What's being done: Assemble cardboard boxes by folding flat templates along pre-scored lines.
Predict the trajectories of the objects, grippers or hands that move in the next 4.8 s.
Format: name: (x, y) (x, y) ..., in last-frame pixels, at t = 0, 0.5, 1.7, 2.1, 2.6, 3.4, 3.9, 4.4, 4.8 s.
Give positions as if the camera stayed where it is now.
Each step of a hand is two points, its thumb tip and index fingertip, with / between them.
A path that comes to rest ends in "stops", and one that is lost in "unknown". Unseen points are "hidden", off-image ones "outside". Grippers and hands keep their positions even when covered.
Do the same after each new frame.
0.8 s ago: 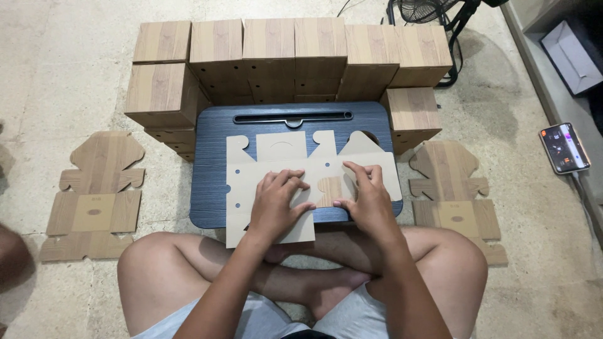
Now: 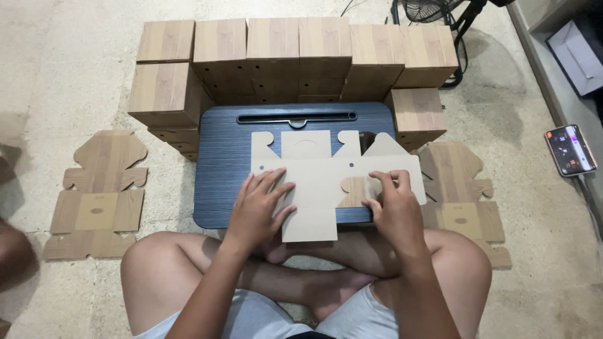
flat die-cut cardboard box template: (332, 176) (334, 173) (334, 173) (334, 173) (334, 173) (357, 178) stops
left hand: (294, 207)/(293, 187) (292, 196)/(294, 177) (296, 205)/(287, 165) (294, 204)/(288, 168) (300, 204)/(293, 171) (277, 201)/(285, 179) (288, 212)/(286, 178) stops
right hand: (368, 205)/(373, 177) (345, 237)/(326, 200) (326, 205)/(337, 164) (329, 203)/(336, 164) (321, 204)/(329, 166) (308, 221)/(310, 201) (302, 211)/(309, 192) (304, 210)/(307, 190) (301, 212)/(305, 188)

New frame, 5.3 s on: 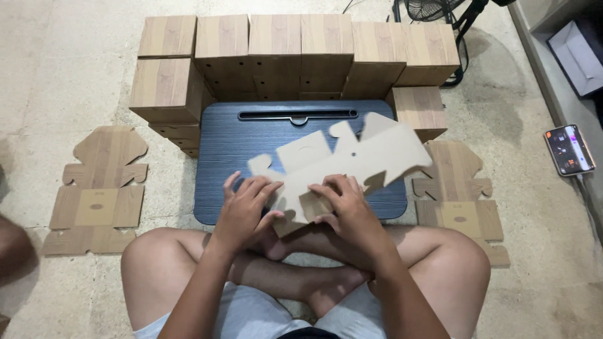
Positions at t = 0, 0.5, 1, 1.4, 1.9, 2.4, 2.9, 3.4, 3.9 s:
flat die-cut cardboard box template: (336, 171) (317, 178) (294, 178) (284, 181) (283, 179) stops
left hand: (286, 214)/(283, 181) (307, 238)/(304, 213) (331, 229)/(322, 198) (335, 211)/(325, 180) (341, 222)/(337, 188) (344, 224)/(342, 193) (338, 219)/(338, 194) (306, 221)/(298, 179) (301, 199)/(290, 156)
right hand: (318, 219)/(309, 185) (328, 219)/(332, 206) (380, 198)/(380, 183) (358, 236)/(348, 189) (346, 187)/(362, 155) (364, 190)/(382, 152) (357, 191)/(366, 158) (357, 215)/(337, 198) (320, 191)/(338, 189)

